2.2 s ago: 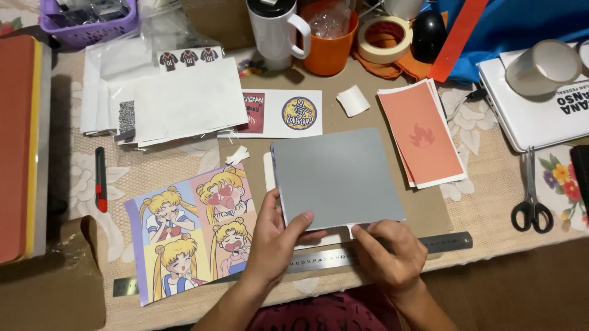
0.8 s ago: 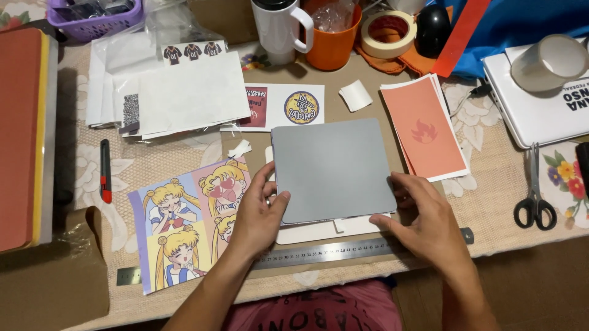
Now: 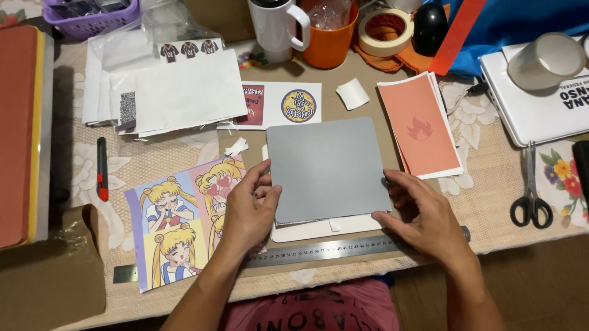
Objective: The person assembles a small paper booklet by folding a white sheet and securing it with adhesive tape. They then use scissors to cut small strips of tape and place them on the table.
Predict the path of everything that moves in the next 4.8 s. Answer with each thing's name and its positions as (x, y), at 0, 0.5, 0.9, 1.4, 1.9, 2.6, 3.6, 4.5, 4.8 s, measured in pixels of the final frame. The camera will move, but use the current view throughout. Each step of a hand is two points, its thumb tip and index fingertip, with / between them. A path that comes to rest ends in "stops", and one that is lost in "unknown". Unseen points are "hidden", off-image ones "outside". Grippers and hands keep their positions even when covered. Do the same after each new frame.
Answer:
gray pad with white paper sheet attached: (328, 170) (330, 172) (327, 171) (327, 169) (324, 170) (323, 170) (326, 164) (297, 135) (290, 136)
long steel ruler: (293, 254) (293, 254) (293, 254) (293, 254) (293, 254) (293, 254) (293, 254) (293, 254) (303, 268)
small white tape strip: (335, 225) (335, 225) (335, 225) (335, 225) (335, 225) (335, 225) (333, 222) (310, 188) (308, 187)
left hand: (272, 191)/(264, 165) (275, 195)/(266, 166) (298, 232)/(284, 183) (297, 225)/(286, 201) (294, 224)/(284, 197) (294, 224)/(282, 195) (290, 177)/(287, 155) (255, 162)/(245, 144) (251, 164)/(240, 144)
right hand: (381, 216)/(388, 176) (375, 217)/(388, 174) (370, 217)/(384, 175) (367, 217)/(378, 180) (296, 154)/(296, 124) (296, 160)/(295, 125) (299, 151)/(298, 124) (376, 116)/(386, 112) (398, 279)/(386, 267)

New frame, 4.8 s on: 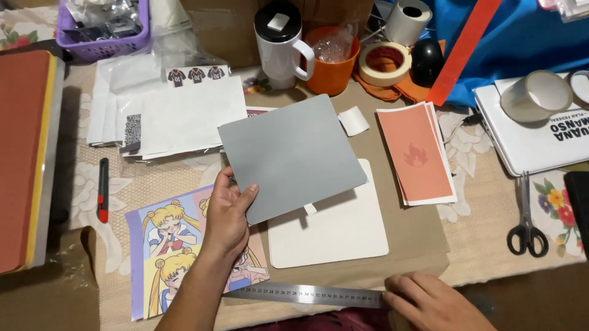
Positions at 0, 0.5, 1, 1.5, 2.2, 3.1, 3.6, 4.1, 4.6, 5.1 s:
gray pad with white paper sheet attached: (293, 158) (299, 160) (311, 162) (318, 165) (321, 170) (308, 185) (323, 193) (330, 238) (322, 211) (329, 203)
long steel ruler: (306, 294) (310, 275) stops
small white tape strip: (310, 209) (314, 219) (330, 225) (337, 221) hidden hidden hidden hidden hidden hidden
left hand: (255, 186)/(244, 166) (258, 188)/(249, 166) (268, 193)/(256, 169) (276, 198)/(266, 177) (279, 209)/(268, 184) (280, 219)/(281, 188) (237, 244)/(271, 196) (287, 233)/(295, 206) (290, 218)/(291, 222) (311, 232)/(325, 220)
right hand: (399, 304)/(387, 291) (425, 283)/(383, 263) (331, 239)/(331, 224) (333, 226)/(329, 231) (334, 219)/(330, 233) (342, 221)/(339, 218) (366, 215)/(368, 192) (378, 235)/(388, 169) (376, 203)/(377, 176) (443, 228)/(372, 185)

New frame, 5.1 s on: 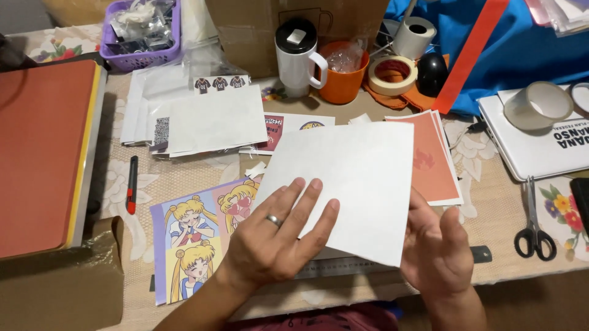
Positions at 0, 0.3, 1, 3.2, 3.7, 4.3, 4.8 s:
gray pad with white paper sheet attached: (339, 191) (347, 197) (347, 223) (321, 203) stops
left hand: (323, 215)/(335, 204) (313, 221)/(324, 212) (298, 232)/(307, 205) (296, 198)/(298, 186) (298, 199)/(300, 188) stops
right hand: (442, 213)/(378, 179) (379, 220)/(374, 178) (405, 241)/(395, 204) unknown

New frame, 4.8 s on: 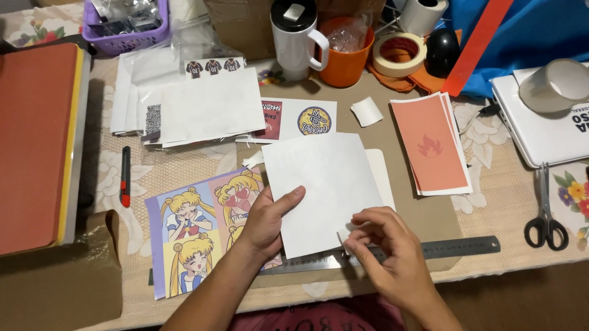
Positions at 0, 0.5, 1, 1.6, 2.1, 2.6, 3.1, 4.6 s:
gray pad with white paper sheet attached: (324, 193) (324, 194) (326, 193) (327, 192) (326, 194) (321, 182) (342, 208) (334, 195)
small white tape strip: (342, 244) (348, 253) (349, 251) (346, 249) (356, 258) (370, 247) hidden hidden
left hand: (301, 191)/(305, 179) (303, 192)/(307, 179) (303, 194)/(309, 181) (303, 194)/(307, 181) (295, 194)/(301, 177) (292, 200)/(291, 175) (301, 209)/(297, 186) (262, 251)/(283, 198)
right hand: (349, 243)/(352, 221) (350, 244)/(357, 225) (348, 239)/(361, 221) (346, 238)/(363, 222) (372, 258)/(359, 241) (380, 250)/(374, 227) (372, 262)/(374, 233) (385, 233)/(380, 235)

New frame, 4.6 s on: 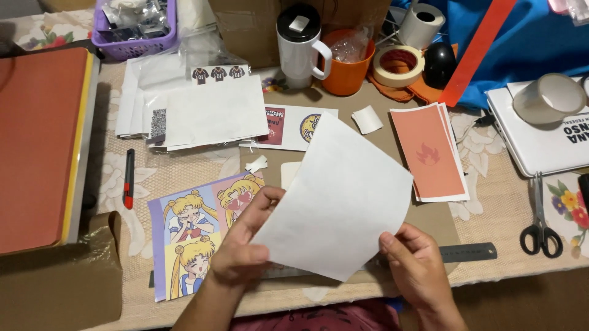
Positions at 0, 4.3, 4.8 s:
gray pad with white paper sheet attached: (336, 199) (354, 207) (351, 205)
right hand: (385, 237)/(379, 240) (397, 210)/(402, 194) (394, 209)/(398, 193)

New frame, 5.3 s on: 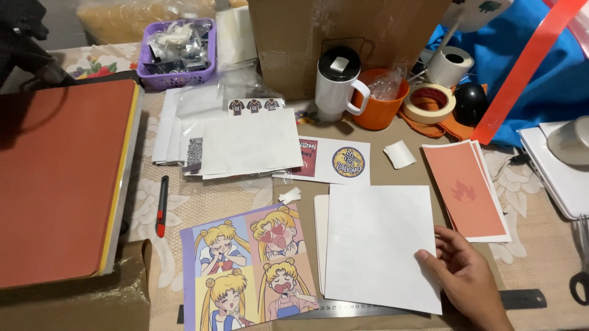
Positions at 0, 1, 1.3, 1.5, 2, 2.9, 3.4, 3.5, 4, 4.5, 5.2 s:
gray pad with white paper sheet attached: (381, 246) (389, 257) (382, 249) stops
small white tape strip: (290, 196) (290, 196) (290, 196) (290, 196) (291, 197) (325, 206) (332, 222) (332, 222) (333, 223) (334, 222) (327, 217)
right hand: (423, 255)/(426, 230) (413, 260)/(431, 229) (406, 254)/(438, 217) (410, 256)/(439, 218) (395, 283)/(407, 248) (334, 211)/(329, 212) (343, 225)/(340, 231) (341, 228)/(339, 234) (338, 235)/(338, 227) (339, 225)/(332, 224) (385, 195)/(381, 195)

